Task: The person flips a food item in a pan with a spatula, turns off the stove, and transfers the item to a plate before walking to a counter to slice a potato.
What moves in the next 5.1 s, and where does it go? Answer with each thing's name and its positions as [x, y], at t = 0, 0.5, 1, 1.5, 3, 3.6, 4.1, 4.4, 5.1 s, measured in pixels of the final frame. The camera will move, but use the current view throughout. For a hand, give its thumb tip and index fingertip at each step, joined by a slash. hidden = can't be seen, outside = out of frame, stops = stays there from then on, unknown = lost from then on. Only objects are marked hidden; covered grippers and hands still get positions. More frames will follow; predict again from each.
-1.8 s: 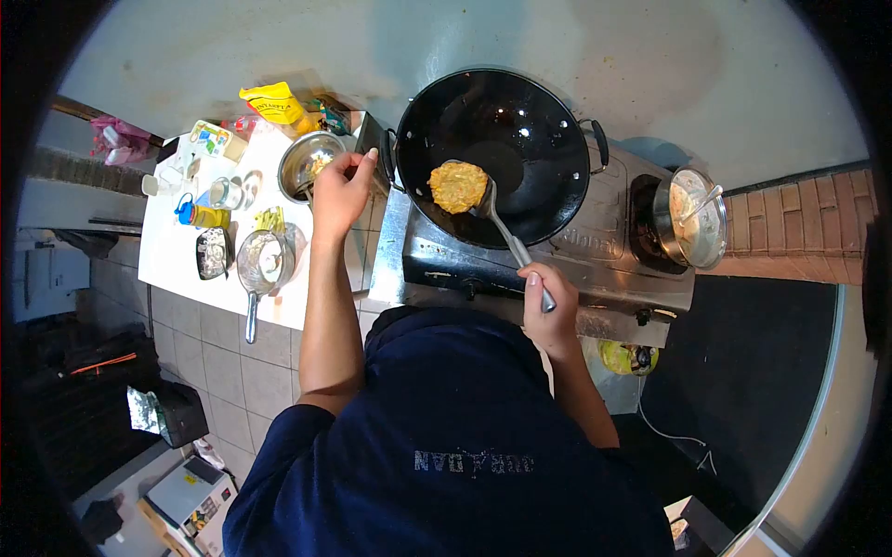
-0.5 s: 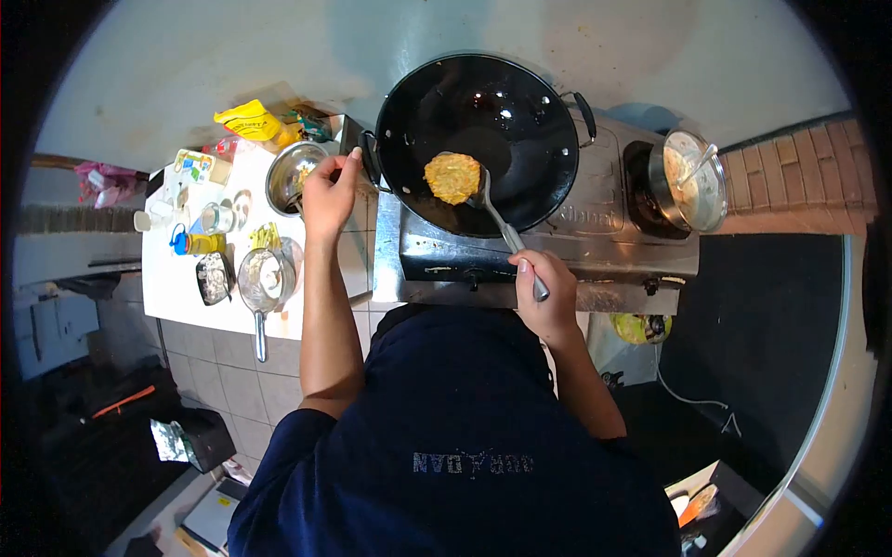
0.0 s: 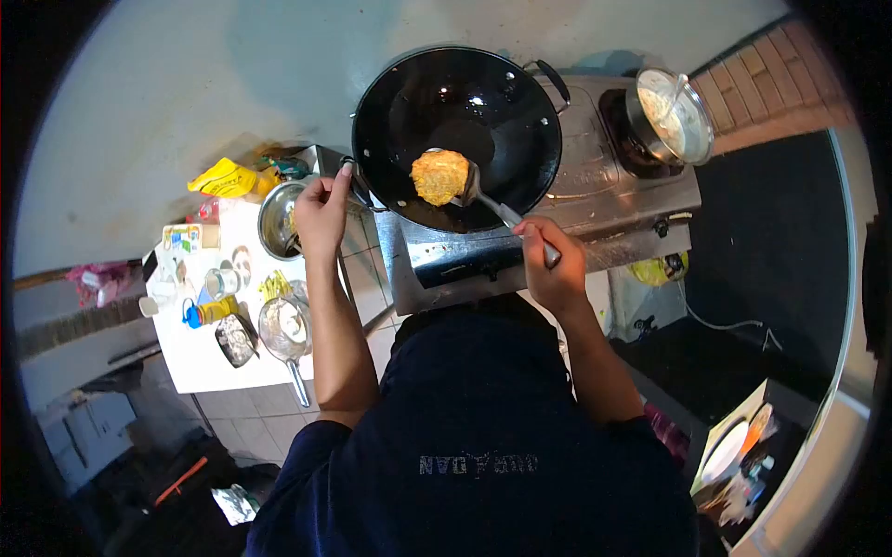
metal slotted spatula: [495, 206] [485, 226] [487, 220] [479, 198] [687, 364] [754, 463] [792, 466] [812, 462] [824, 454]
golden fried fritter: [439, 177] [433, 176] [435, 172] [426, 170] [643, 271] [750, 401] [795, 431] [816, 435] [817, 428]
left hand: [344, 166]/[341, 192] [351, 164]/[346, 191] [347, 166]/[344, 195] [340, 173]/[341, 194] [596, 218]/[581, 226] [743, 360]/[735, 360] [790, 356]/[783, 351] [794, 356]/[789, 353] [785, 376]/[779, 375]
right hand: [529, 228]/[521, 230] [507, 263]/[503, 255] [501, 259]/[500, 252] [509, 226]/[506, 224] [706, 390]/[692, 384] [748, 484]/[746, 478] [782, 498]/[783, 490] [807, 486]/[808, 478] [821, 449]/[821, 449]

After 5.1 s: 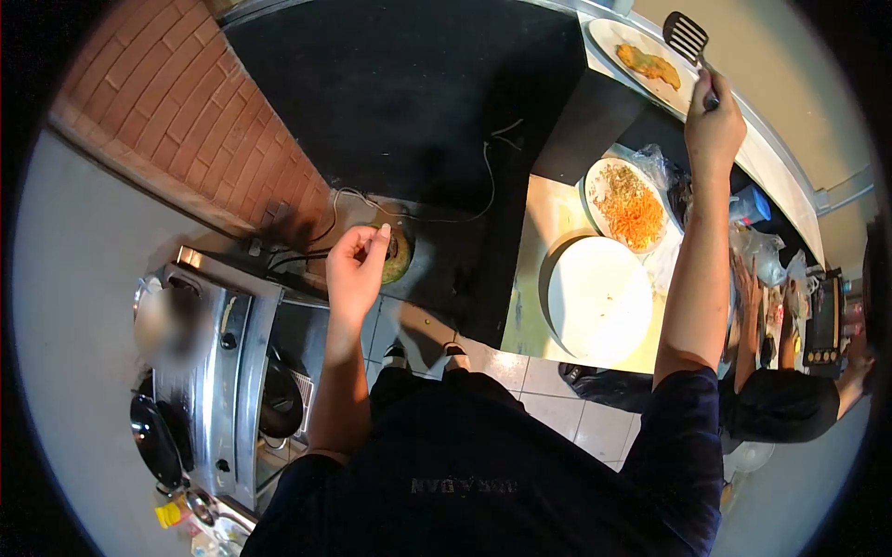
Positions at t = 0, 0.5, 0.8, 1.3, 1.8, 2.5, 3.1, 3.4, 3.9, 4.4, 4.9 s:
metal slotted spatula: [700, 60] [411, 54] [131, 335] [151, 445] [165, 426] [176, 398] [169, 406] [169, 406] hidden hidden hidden
left hand: [385, 226]/[382, 239] [274, 311]/[282, 323] [206, 441]/[216, 446] [208, 530]/[216, 531] [182, 512]/[191, 513] [173, 482]/[182, 485] [191, 509]/[200, 510] outside outside outside outside
right hand: [694, 68]/[699, 67] [584, 64]/[548, 48] [176, 315]/[168, 280] [167, 442]/[155, 440] [179, 414]/[171, 420] [191, 384]/[182, 379] [189, 441]/[183, 443] [214, 511]/[208, 511] outside outside outside

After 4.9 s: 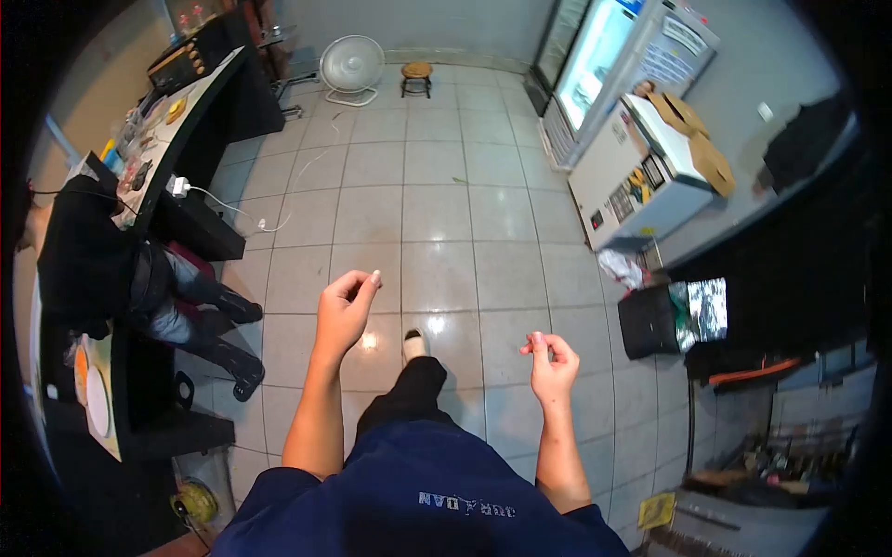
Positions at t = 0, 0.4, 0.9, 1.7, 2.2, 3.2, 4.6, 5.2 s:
left hand: [376, 274]/[372, 286] [330, 139]/[324, 152] [329, 69]/[324, 72] [247, 60]/[242, 56] [212, 66]/[210, 69] [171, 105]/[164, 111] [171, 110]/[162, 116] [172, 111]/[161, 121]
right hand: [534, 332]/[530, 328] [483, 181]/[484, 174] [434, 90]/[432, 93] [320, 40]/[319, 43] [267, 51]/[266, 53] [190, 87]/[189, 89] [187, 91]/[188, 94] [187, 93]/[188, 97]

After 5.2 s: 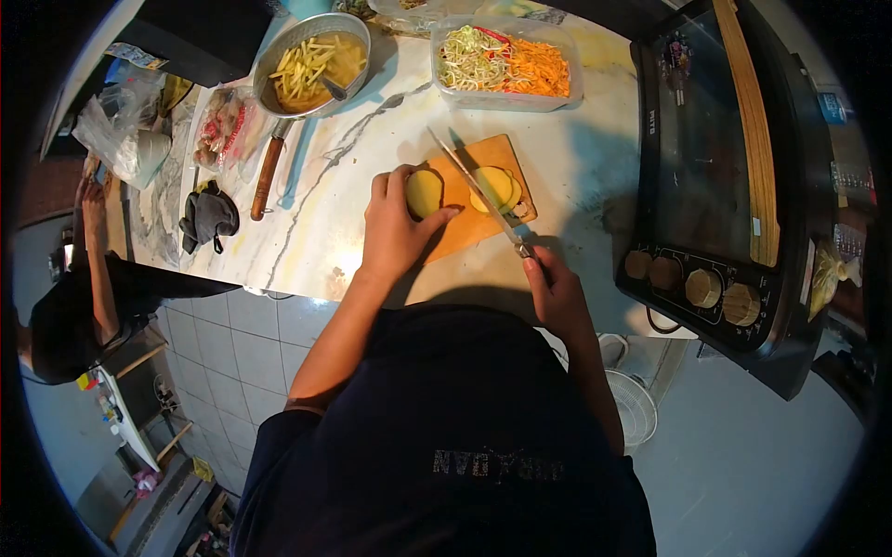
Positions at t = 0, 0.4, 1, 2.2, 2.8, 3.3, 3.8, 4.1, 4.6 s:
kitchen knife: [491, 203] [467, 211] [460, 213] [461, 213] [450, 208] [450, 208] [449, 207] [451, 205] [447, 198]
thick potato chunk: [422, 194] [438, 200] [441, 204] stops
left hand: [452, 209]/[414, 165] [450, 217]/[428, 182] [439, 214]/[428, 189] [443, 214]/[437, 196] stops
right hand: [532, 257]/[529, 247] [504, 268]/[503, 266] [483, 266]/[492, 270] [481, 267]/[491, 273] [474, 271]/[489, 279] [476, 273]/[490, 286] [471, 272]/[487, 280] [472, 271]/[488, 280] [467, 262]/[483, 270]

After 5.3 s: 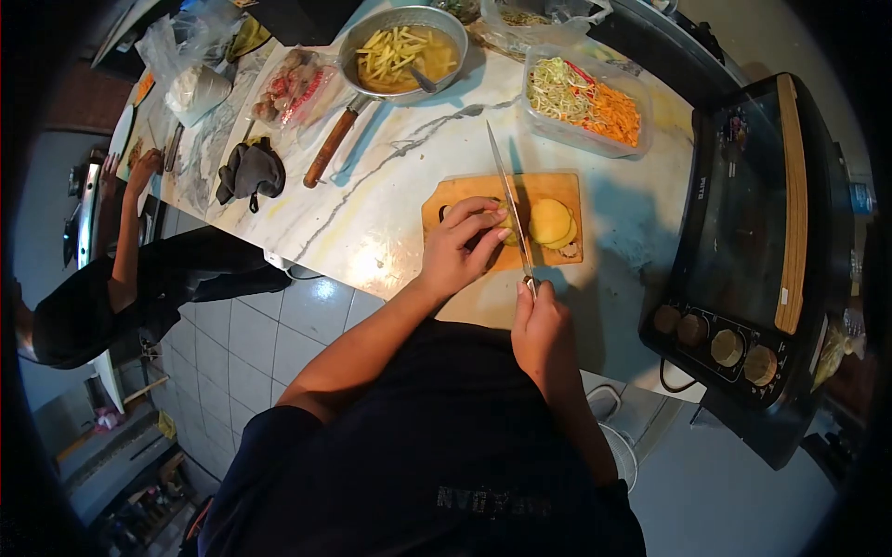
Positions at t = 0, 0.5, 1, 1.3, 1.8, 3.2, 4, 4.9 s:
kitchen knife: [514, 212] [514, 214] [513, 216] [514, 217] [513, 221] [514, 223] stops

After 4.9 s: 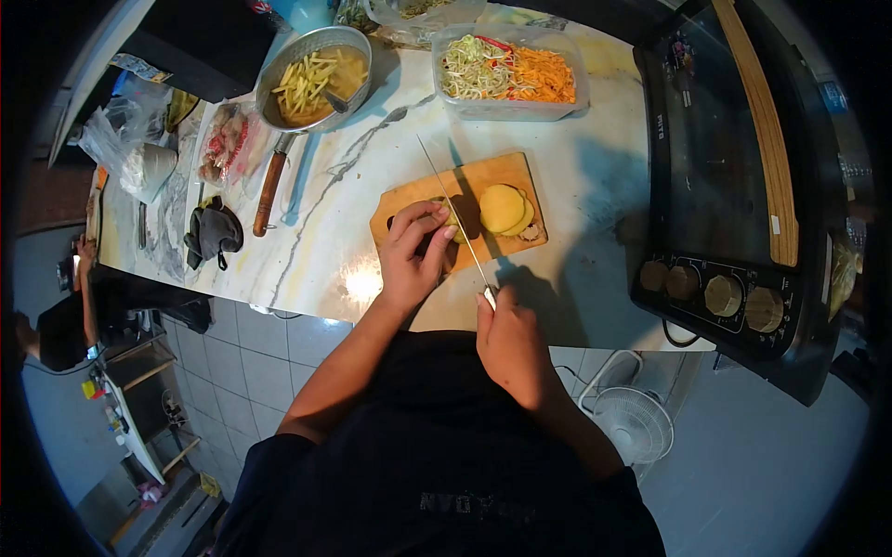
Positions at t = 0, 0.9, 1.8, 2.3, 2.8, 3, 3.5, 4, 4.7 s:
kitchen knife: [461, 226] [458, 222] [456, 220] [458, 226] [463, 233] [466, 234] [480, 227] [502, 222] [507, 222]
thick potato chunk: [452, 221] [450, 219] [448, 219] [449, 220] [452, 221] [453, 222] [452, 221] [429, 229] [431, 236]
right hand: [480, 295]/[495, 302] [478, 289]/[494, 297] [473, 285]/[489, 293] [477, 289]/[494, 299] [479, 294]/[496, 302] [483, 294]/[500, 303] [495, 294]/[507, 304] [519, 289]/[528, 299] [525, 286]/[533, 296]

